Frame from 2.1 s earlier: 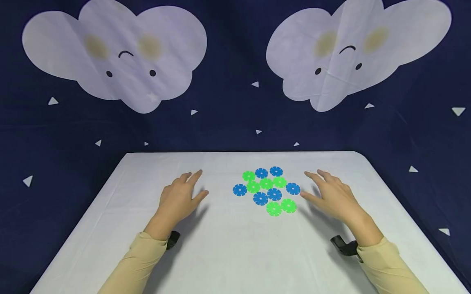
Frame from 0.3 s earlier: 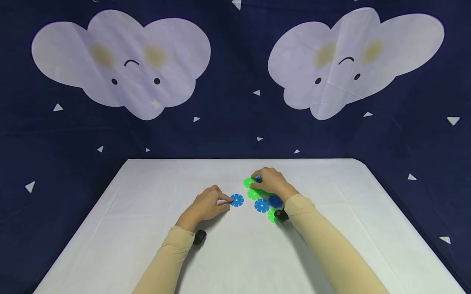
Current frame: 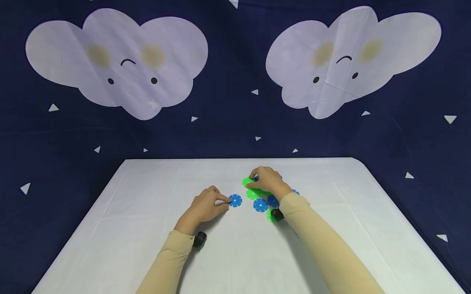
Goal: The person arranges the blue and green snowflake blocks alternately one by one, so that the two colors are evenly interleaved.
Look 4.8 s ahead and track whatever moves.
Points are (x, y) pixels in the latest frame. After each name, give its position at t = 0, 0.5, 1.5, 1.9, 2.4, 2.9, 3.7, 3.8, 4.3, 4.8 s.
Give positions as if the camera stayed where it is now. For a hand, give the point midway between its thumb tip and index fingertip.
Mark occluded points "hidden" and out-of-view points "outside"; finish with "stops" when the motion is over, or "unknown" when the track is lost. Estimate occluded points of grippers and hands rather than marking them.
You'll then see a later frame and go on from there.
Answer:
blue snowflake block: (235, 201) (235, 201) (234, 201) (234, 200) (233, 200) (230, 198) (220, 194) (210, 190) (149, 193) (150, 194)
left hand: (230, 205) (230, 205) (234, 199) (238, 201) (235, 202) (233, 200) (223, 195) (213, 191) (153, 193) (151, 194)

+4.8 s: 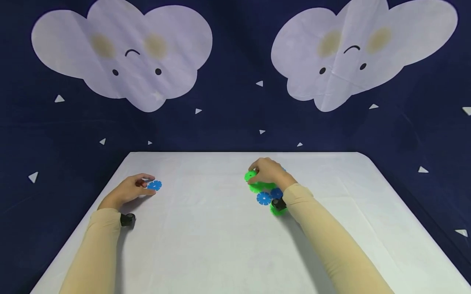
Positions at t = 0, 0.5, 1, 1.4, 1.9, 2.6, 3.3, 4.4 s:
green snowflake block: (251, 176) (218, 173) (178, 183) (174, 185) stops
left hand: (155, 186) (156, 186) (156, 186) (157, 186) (157, 186) (158, 186) (158, 186) (174, 185)
right hand: (249, 176) (216, 174) (177, 184) (173, 186) (175, 187) (174, 186) (179, 187) (250, 192)

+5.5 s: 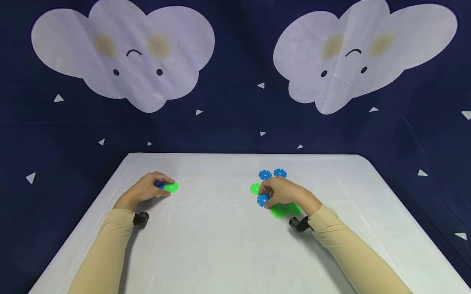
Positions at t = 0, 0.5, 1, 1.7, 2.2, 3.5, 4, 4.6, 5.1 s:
blue snowflake block: (263, 200) (260, 201) (259, 201) (259, 200) (260, 200) (214, 189) (196, 189) (185, 188) (185, 188)
right hand: (264, 202) (260, 203) (258, 203) (257, 203) (260, 204) (212, 190) (194, 189) (184, 188) (183, 189)

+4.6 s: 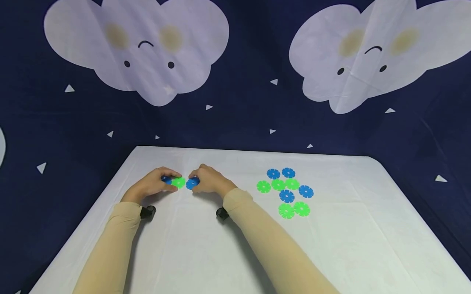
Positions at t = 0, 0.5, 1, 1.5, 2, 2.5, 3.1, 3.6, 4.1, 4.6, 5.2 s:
left hand: (180, 183) (180, 183) (180, 183) (180, 183) (180, 184) (183, 184) (193, 184) stops
right hand: (191, 185) (190, 185) (190, 185) (192, 184) (218, 179) (249, 182) (264, 189) stops

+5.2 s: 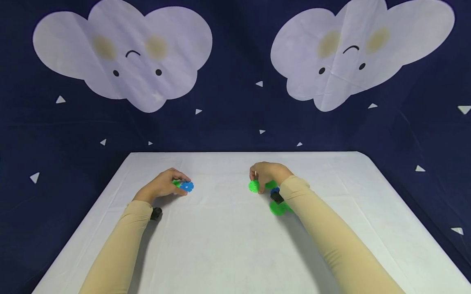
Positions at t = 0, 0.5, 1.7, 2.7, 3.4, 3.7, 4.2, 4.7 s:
green snowflake block: (255, 186) (252, 185) (249, 185) (213, 185) (201, 186) stops
right hand: (257, 188) (256, 187) (249, 189) (213, 187) (201, 188) (200, 188) (199, 187) (211, 181)

